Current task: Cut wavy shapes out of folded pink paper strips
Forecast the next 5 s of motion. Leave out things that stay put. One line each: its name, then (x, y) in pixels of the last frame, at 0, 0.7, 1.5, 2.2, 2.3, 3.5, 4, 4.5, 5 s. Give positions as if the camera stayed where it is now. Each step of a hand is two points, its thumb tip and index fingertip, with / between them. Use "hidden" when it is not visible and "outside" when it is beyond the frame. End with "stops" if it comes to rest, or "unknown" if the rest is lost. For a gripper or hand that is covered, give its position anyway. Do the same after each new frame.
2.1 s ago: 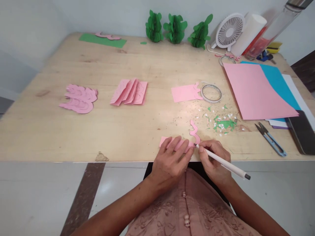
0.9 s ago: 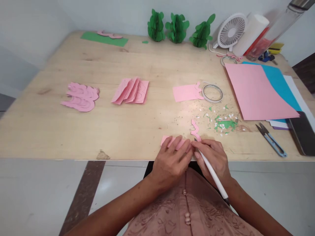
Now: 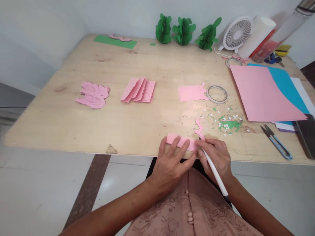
white pen: (214, 168) (215, 174) (214, 176) (218, 176) (220, 176) (225, 161) (224, 173) (213, 168) (208, 162)
folded pink paper strip: (182, 142) (182, 142) (183, 143) (183, 143) (183, 141) (172, 124) stops
pink paper rectangle: (192, 93) (192, 93) (192, 93) (192, 93) (192, 93) (187, 91) (191, 142) (183, 144) (182, 145)
left hand: (188, 161)/(195, 155) (190, 161)/(196, 154) (181, 162)/(183, 147) (172, 159)/(179, 147) (173, 156)/(179, 144) (175, 99)/(174, 103) (171, 150)/(177, 151) (169, 153)/(174, 147) (163, 152)/(170, 143)
right hand: (201, 150)/(195, 142) (202, 155)/(194, 147) (201, 155)/(195, 149) (204, 155)/(197, 148) (206, 156)/(199, 147) (213, 144)/(212, 135) (201, 157)/(202, 143) (200, 149)/(196, 145) (198, 148)/(196, 144)

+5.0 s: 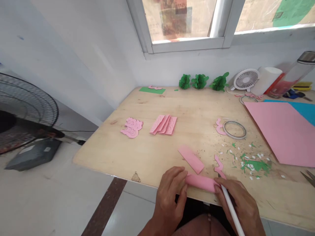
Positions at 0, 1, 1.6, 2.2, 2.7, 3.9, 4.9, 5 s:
white pen: (232, 210) (233, 216) (231, 215) (230, 216) (228, 211) (223, 219) (222, 215) (222, 214)
left hand: (182, 187)/(188, 177) (195, 205)/(201, 192) (195, 202)/(202, 188) (194, 200)/(201, 187) (193, 199)/(202, 188) (195, 199)/(202, 186) stops
right hand: (218, 188)/(215, 183) (217, 185)/(213, 181) (216, 186)/(214, 180) (217, 186)/(214, 180) (221, 190)/(217, 178) (214, 195)/(206, 186) (213, 193)/(206, 183) (213, 193)/(206, 183)

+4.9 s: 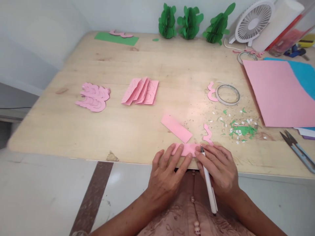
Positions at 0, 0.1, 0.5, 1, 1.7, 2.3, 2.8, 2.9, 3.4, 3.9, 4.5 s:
white pen: (209, 182) (209, 181) (208, 181) (208, 181) (215, 187) (208, 189) (212, 191) (216, 188) (219, 177) (230, 161) (224, 143)

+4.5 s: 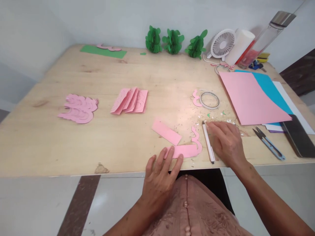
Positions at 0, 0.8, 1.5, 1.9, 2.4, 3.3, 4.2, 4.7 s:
pink paper rectangle: (181, 151) (180, 158) (182, 168) (188, 174) (186, 176) (188, 178) (190, 180) (190, 183)
left hand: (174, 170)/(181, 157) (173, 176)/(181, 164) (175, 184)/(183, 174) (183, 171)/(188, 163) (199, 171)/(197, 176) (202, 168)/(197, 174) (205, 168)/(194, 174) (208, 167)/(196, 172)
right hand: (217, 134)/(207, 126) (194, 179)/(188, 176) (186, 172)/(183, 180) (187, 179)/(182, 186) (190, 179)/(190, 190) (197, 171)/(196, 182) (203, 168)/(199, 189) (199, 168)/(199, 178)

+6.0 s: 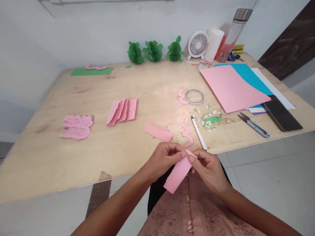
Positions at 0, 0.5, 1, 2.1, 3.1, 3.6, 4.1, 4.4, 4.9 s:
pink paper rectangle: (180, 172) (178, 171) (177, 171) (175, 170) (174, 166) (171, 157) (169, 152) (167, 150) (173, 151)
left hand: (190, 153)/(190, 158) (187, 155)/(185, 160) (184, 154)/(182, 160) (181, 149)/(179, 158) (186, 147)/(181, 152) (179, 135)/(174, 142) unknown
right hand: (188, 156)/(189, 166) (188, 156)/(189, 164) (190, 155)/(188, 163) (184, 152)/(184, 160) (182, 152)/(183, 159) (179, 160)/(179, 166) (179, 163)/(178, 167) (172, 155)/(173, 144) (182, 154)/(179, 148)

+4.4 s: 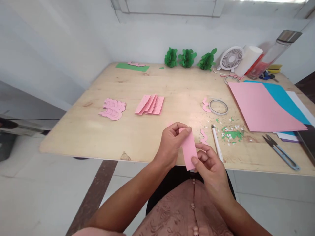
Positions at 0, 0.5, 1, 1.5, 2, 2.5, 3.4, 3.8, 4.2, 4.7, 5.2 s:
pink paper rectangle: (189, 149) (195, 152) (197, 145) (195, 148) (189, 152) (180, 150) (171, 141) (175, 143) (183, 150) (183, 149) (188, 147)
wavy pink paper cutout: (204, 137) (204, 137) (204, 137) (204, 137) (204, 137) (204, 137) (204, 137) (204, 137) (204, 137) (205, 141) (203, 149)
left hand: (194, 128)/(188, 131) (189, 140)/(189, 129) (189, 139)/(184, 143) (186, 142)/(181, 147) (176, 146)/(176, 146) (171, 150)/(170, 143) (160, 142)/(163, 143) (166, 146)/(167, 147) (174, 155)/(175, 154) (173, 160)/(178, 155) (186, 160)/(189, 159)
right hand: (192, 156)/(193, 146) (203, 157)/(199, 151) (209, 150)/(205, 157) (207, 150)/(207, 163) (201, 154)/(201, 168) (207, 154)/(201, 155) (207, 156)/(201, 153) (207, 155)/(200, 152) (204, 156)/(198, 152) (209, 155)/(203, 148) (207, 166)/(203, 158)

